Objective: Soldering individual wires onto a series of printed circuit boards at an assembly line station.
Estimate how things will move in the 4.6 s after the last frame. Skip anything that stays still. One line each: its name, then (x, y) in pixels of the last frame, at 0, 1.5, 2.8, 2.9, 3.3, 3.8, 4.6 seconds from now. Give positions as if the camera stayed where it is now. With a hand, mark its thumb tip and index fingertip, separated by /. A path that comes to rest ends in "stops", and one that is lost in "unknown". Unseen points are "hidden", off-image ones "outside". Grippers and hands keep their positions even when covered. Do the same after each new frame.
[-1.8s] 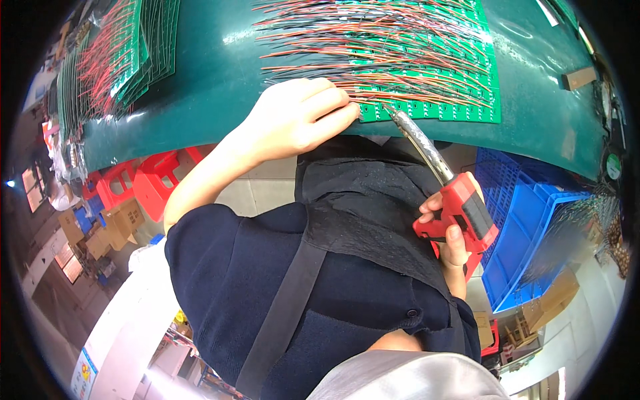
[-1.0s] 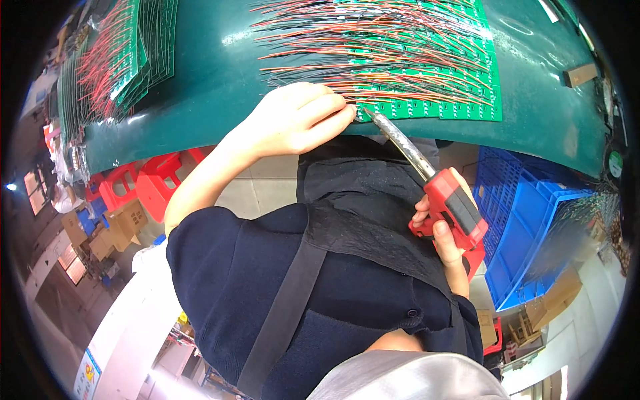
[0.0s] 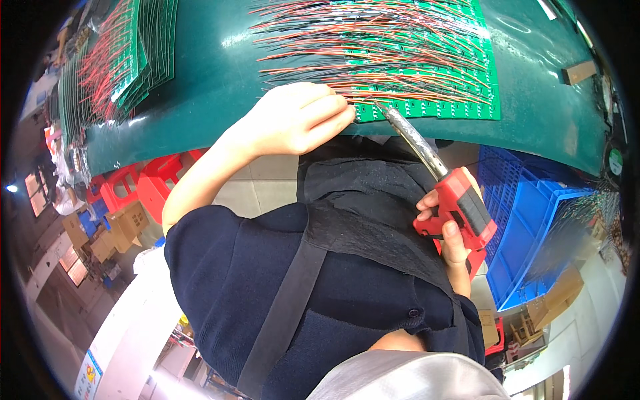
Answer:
red soldering gun: (457, 201) (463, 203) (472, 206) (472, 206) (469, 204) (469, 205) (474, 208)
left hand: (331, 124)/(348, 111) (345, 117)/(366, 108) (366, 108)/(383, 103) (370, 106)/(386, 102) (375, 104)/(389, 99) (377, 105)/(391, 101) (373, 108)/(384, 97)
right hand: (449, 225)/(455, 165) (457, 224)/(451, 183) (464, 223)/(455, 191) (466, 222)/(456, 190) (461, 221)/(457, 188) (462, 222)/(458, 185) (467, 226)/(460, 187)

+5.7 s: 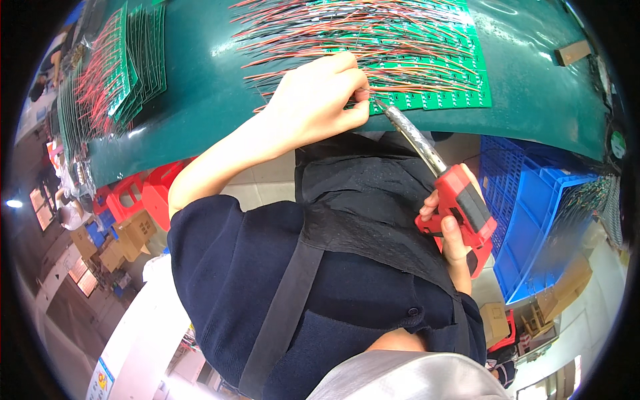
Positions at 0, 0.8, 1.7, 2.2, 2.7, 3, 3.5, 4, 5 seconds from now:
red soldering gun: (456, 198) (473, 202) (475, 202) (483, 203) (475, 200) (473, 199) (487, 204) (493, 201) (479, 200)
left hand: (360, 99)/(354, 92) (358, 97)/(353, 92) (377, 96)/(373, 88) (375, 93)/(379, 76) (393, 99)/(393, 92) (393, 99)/(393, 92) (367, 100)/(374, 90) (283, 143)/(295, 136) (405, 96)/(407, 90)
right hand: (446, 220)/(458, 163) (465, 218)/(455, 187) (465, 220)/(464, 175) (475, 221)/(465, 190) (466, 217)/(472, 169) (461, 215)/(464, 170) (481, 223)/(466, 196) (483, 226)/(484, 172) (470, 218)/(480, 169)

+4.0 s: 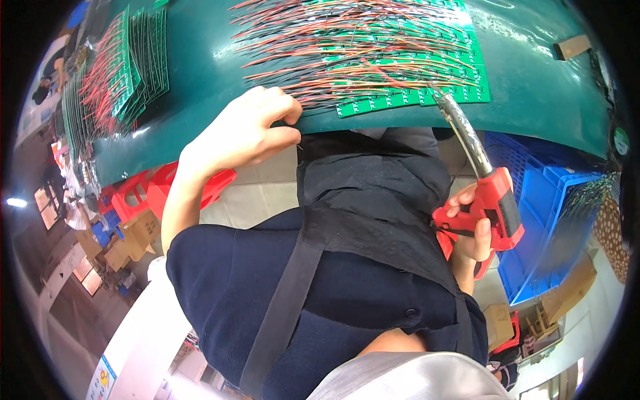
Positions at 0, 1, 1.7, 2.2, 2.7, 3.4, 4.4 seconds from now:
red soldering gun: (494, 198) (480, 198) (495, 203) (494, 202) (495, 203) (492, 200) (506, 199)
left hand: (283, 141)/(294, 134) (402, 93)/(404, 87) outside outside (407, 96)/(422, 90) stops
right hand: (483, 223)/(485, 169) (470, 215)/(481, 167) (489, 222)/(472, 192) (486, 220)/(472, 192) (491, 219)/(474, 194) (484, 217)/(470, 190) (500, 216)/(484, 188)

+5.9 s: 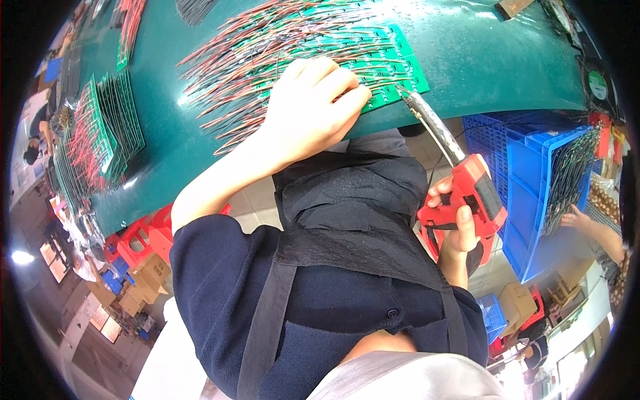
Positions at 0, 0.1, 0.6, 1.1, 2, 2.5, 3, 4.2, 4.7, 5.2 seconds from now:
red soldering gun: (472, 185) (474, 184) (473, 184) (479, 185) (484, 188) (489, 187) (524, 128) (520, 11) (528, 47) (530, 55)
left hand: (356, 99)/(370, 90) (360, 101)/(375, 92) (374, 97)/(387, 90) (378, 92)/(383, 84) (402, 85)/(398, 81) (384, 90)/(388, 78) (367, 136)/(394, 91) (401, 163)/(407, 151) (410, 118)/(412, 67) (404, 118)/(406, 73)
right hand: (465, 205)/(447, 181) (467, 207)/(450, 181) (465, 204)/(453, 178) (472, 206)/(455, 178) (475, 204)/(462, 176) (482, 209)/(463, 179) (538, 147)/(516, 102) (540, 47)/(524, 21) (539, 64)/(522, 42) (539, 65)/(521, 45)

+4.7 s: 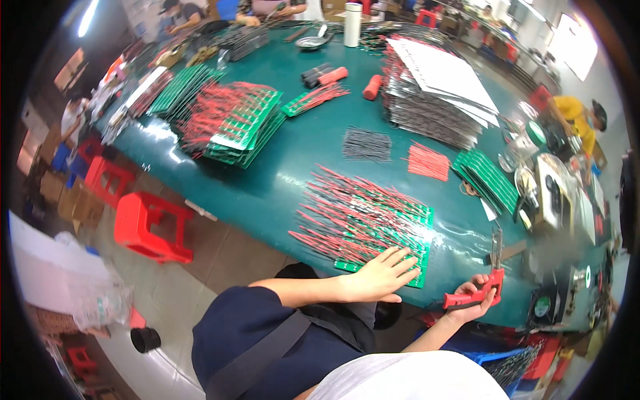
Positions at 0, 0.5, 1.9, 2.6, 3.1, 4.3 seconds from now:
red soldering gun: (493, 280) (491, 285) (493, 283) (497, 289) (517, 287) (508, 283)
green circuit board panel with wires: (406, 243) (406, 243) (341, 204) (343, 221) (343, 222) (255, 118)
green circuit board panel with wires: (363, 232) (363, 232) (363, 232) (351, 234) (357, 230) (264, 124)
left hand: (398, 299)/(419, 270) (396, 296)/(415, 271) (333, 242)/(348, 237) (338, 290)/(372, 259) (327, 248)/(346, 239) (249, 145)/(253, 129)
right hand: (495, 290)/(490, 277) (494, 291)/(488, 278) (496, 291)/(491, 276) (506, 292)/(503, 278) (517, 286)/(501, 299) (518, 294)/(514, 295)

